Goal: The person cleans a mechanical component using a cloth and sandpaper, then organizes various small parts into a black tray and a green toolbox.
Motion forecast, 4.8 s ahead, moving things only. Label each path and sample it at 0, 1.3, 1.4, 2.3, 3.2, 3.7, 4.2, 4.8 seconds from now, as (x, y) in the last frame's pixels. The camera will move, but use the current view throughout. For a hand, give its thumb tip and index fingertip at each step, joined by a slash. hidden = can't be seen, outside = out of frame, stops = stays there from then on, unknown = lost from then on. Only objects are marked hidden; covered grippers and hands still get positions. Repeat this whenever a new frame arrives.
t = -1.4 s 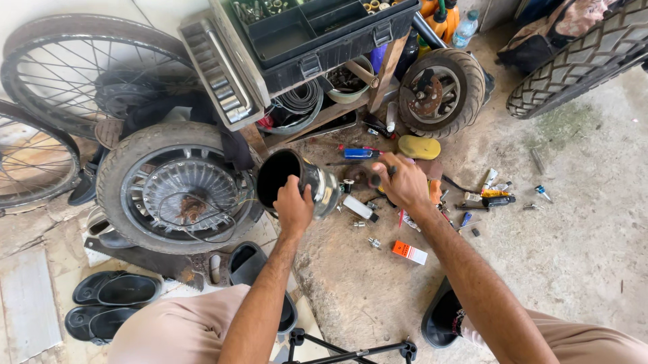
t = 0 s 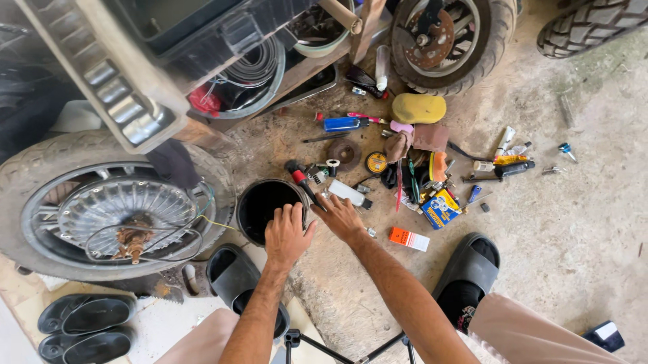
black brush with red band: (303, 183) (311, 198) stops
pinkish-brown cloth: (397, 146) (408, 140) (417, 139) (417, 135) (442, 134) (502, 135) (558, 248) (383, 259)
metal socket: hidden (388, 129) (388, 129) hidden (392, 136) (422, 126) (443, 150) (381, 157)
left hand: (314, 222)/(300, 208) (363, 194)/(366, 176) (364, 194)/(368, 176) (379, 149)/(386, 136) (390, 147)/(392, 129) (421, 132)/(428, 118) (474, 183)/(454, 130) (376, 249)/(399, 233)
right hand: (327, 218)/(313, 204) (400, 165)/(406, 155) (411, 160)/(416, 156) (419, 147)/(419, 134) (439, 124)/(445, 119) (506, 104)/(490, 110) (501, 192)/(495, 170) (399, 151)/(400, 158)

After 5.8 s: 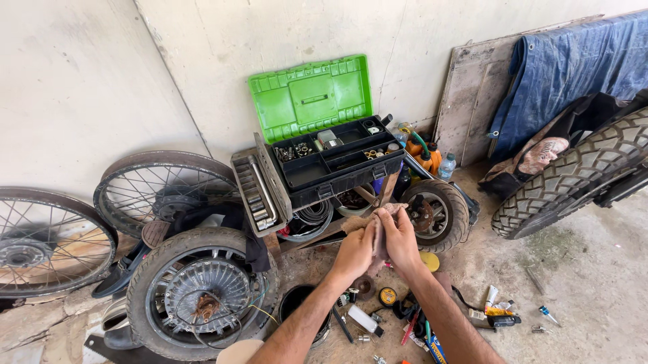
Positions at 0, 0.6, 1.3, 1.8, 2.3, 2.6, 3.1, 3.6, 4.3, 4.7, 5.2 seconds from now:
pinkish-brown cloth: (378, 229) (381, 234) (369, 221) (376, 221) (376, 218) (378, 232) (368, 230) (364, 240) (338, 222) (332, 208) (337, 203)
metal socket: (373, 224) (374, 216) hidden hidden (373, 235) (366, 230) (359, 227) (366, 231) (359, 219) (362, 176) (348, 168)
left hand: (371, 219)/(381, 245) (371, 233)/(373, 209) (372, 228)/(372, 222) (369, 235)/(364, 222) (373, 228)/(378, 228) (359, 223)/(370, 223) (359, 220)/(364, 220) (366, 226)/(366, 228) (358, 217)/(347, 213) (343, 199)/(337, 200) (343, 193)/(340, 197)
right hand: (382, 211)/(378, 212) (393, 205)/(380, 207) (377, 222)/(375, 216) (374, 227)/(376, 228) (389, 213)/(380, 220) (390, 219)/(385, 218) (373, 240)/(372, 225) (372, 240)/(374, 216) (359, 228)/(355, 213) (367, 177)/(363, 182) (355, 172)/(348, 161)

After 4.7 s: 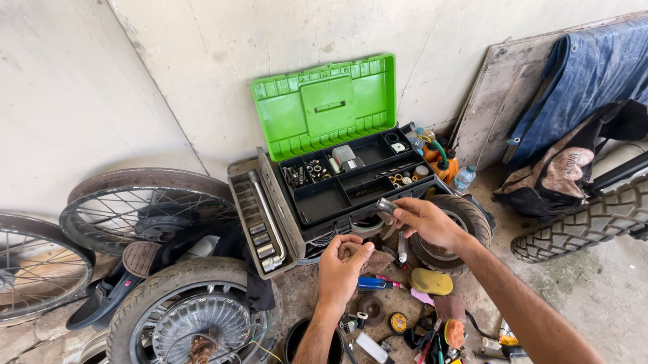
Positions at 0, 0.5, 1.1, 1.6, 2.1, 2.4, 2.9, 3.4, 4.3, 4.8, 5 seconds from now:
pinkish-brown cloth: (356, 254) (361, 246) (360, 241) (361, 242) (364, 244) (364, 244) (363, 244) (365, 243) (362, 232) stops
metal socket: (388, 207) (370, 193) (373, 181) (379, 200) (377, 203) (377, 201) (378, 199) (378, 197) (361, 162) stops
left hand: (370, 245)/(361, 242) (367, 232)/(363, 234) (366, 225)/(362, 228) (369, 226)/(364, 229) (371, 229)/(367, 230) (372, 230)/(366, 231) (372, 231)/(366, 232) (369, 227)/(365, 229) (363, 214)/(360, 217) stops
right hand: (395, 211)/(388, 213) (377, 199)/(369, 185) (380, 183)/(374, 171) (387, 202)/(380, 191) (390, 198)/(384, 196) (392, 198)/(376, 196) (395, 203)/(372, 196) (387, 198)/(380, 195) (358, 160)/(369, 153) (359, 161)/(363, 159) (360, 158)/(364, 158)

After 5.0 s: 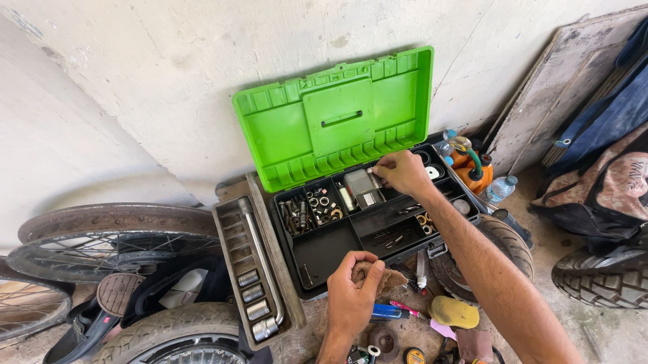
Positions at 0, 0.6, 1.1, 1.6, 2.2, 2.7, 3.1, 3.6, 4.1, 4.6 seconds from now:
pinkish-brown cloth: (378, 277) (379, 280) (380, 282) (380, 283) (380, 283) (380, 283) (332, 239) (334, 267) stops
metal socket: (374, 177) (374, 177) (376, 181) (377, 180) (374, 176) (377, 176) (380, 178) (392, 171) hidden hidden
left hand: (381, 263)/(378, 263) (384, 266)/(379, 265) (384, 267)/(379, 266) (385, 268)/(380, 267) (384, 269)/(379, 269) (389, 275)/(380, 270) (357, 262)/(344, 243) (355, 208)/(350, 193) stops
right hand: (374, 171)/(379, 169) (374, 174)/(379, 169) (377, 181)/(384, 167) (379, 171)/(383, 164) (375, 174)/(379, 166) (376, 176)/(381, 165) (375, 177)/(378, 160) (389, 163)/(387, 156) (359, 177)/(375, 169) (355, 182)/(376, 171)

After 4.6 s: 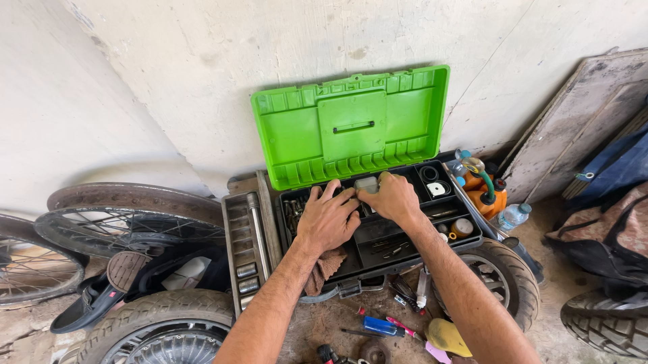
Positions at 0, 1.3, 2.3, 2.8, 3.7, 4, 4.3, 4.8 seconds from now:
left hand: (353, 214)/(352, 203) (360, 218)/(359, 205) (360, 221)/(348, 188) (362, 221)/(350, 190) (358, 221)/(354, 191) (369, 231)/(363, 194) (369, 231)/(359, 185) (371, 232)/(366, 200)
right hand: (359, 193)/(380, 184) (364, 192)/(389, 188) (355, 193)/(364, 188) (361, 191)/(364, 185) (372, 192)/(380, 174) (373, 192)/(381, 173) (378, 197)/(386, 176) (379, 213)/(377, 185)

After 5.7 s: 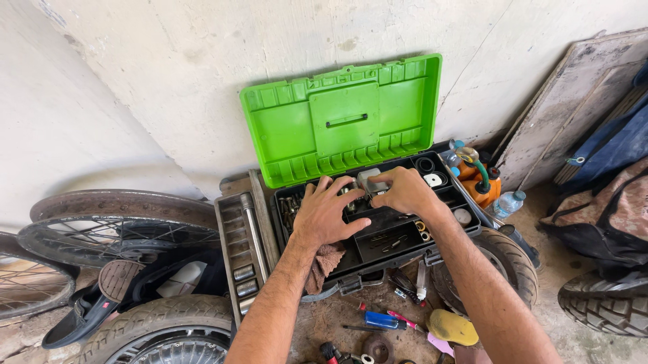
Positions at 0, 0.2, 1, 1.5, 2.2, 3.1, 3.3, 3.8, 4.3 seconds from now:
left hand: (366, 226)/(360, 193) (366, 225)/(360, 195) (366, 225)/(360, 195) (364, 226)/(359, 193) (365, 221)/(357, 190) (450, 350)/(448, 336) (439, 362)/(435, 349) outside outside
right hand: (375, 205)/(373, 177) (374, 205)/(371, 179) (374, 204)/(381, 173) (370, 200)/(381, 171) (413, 189)/(407, 169) (474, 330)/(467, 307) (482, 353)/(475, 333) outside outside

